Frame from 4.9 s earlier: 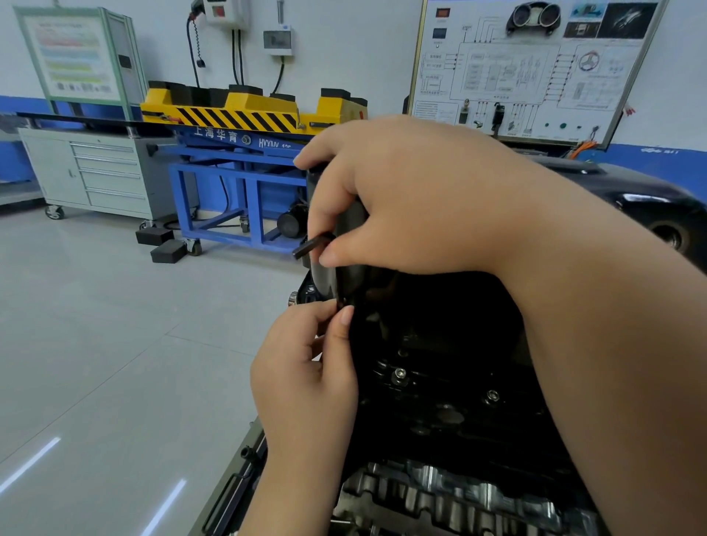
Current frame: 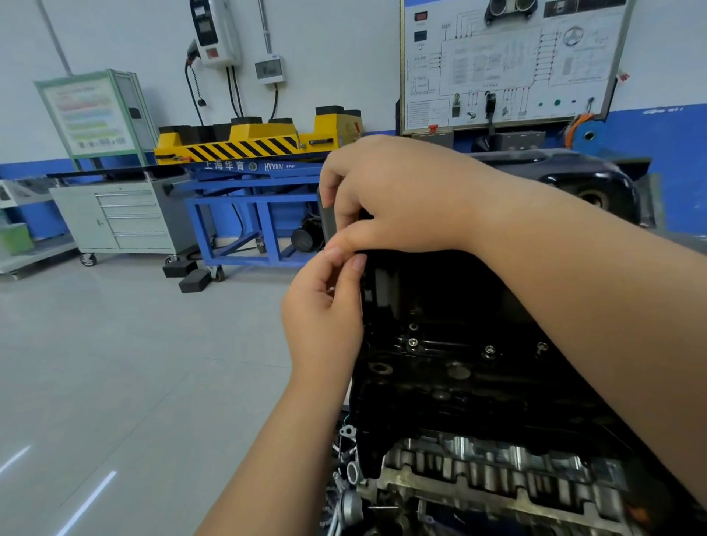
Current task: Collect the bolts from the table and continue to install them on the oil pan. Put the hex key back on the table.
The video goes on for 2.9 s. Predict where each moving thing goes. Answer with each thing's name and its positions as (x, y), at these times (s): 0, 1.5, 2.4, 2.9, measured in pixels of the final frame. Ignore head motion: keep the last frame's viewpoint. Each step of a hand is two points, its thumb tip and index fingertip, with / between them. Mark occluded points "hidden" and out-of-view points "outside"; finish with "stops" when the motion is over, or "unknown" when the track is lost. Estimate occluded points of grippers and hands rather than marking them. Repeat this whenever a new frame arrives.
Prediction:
black L-shaped hex key: hidden hidden (562, 235) outside
left hand: (360, 252)/(371, 254) (367, 296)/(370, 301) (578, 315)/(602, 325) outside
right hand: (315, 241)/(345, 236) (300, 226)/(331, 223) (540, 270)/(520, 282) outside

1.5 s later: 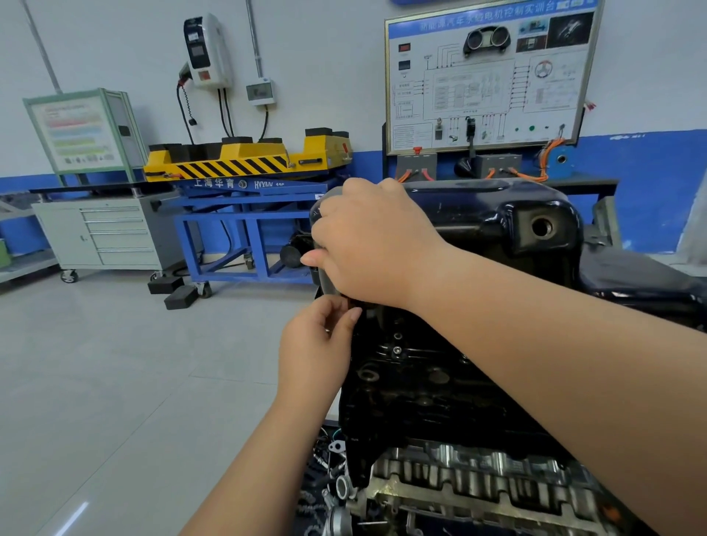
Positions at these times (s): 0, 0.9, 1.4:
black L-shaped hex key: hidden (514, 254) outside
left hand: (355, 308)/(358, 313) (530, 321)/(546, 328) outside
right hand: (295, 245)/(323, 242) (497, 283)/(482, 293) outside

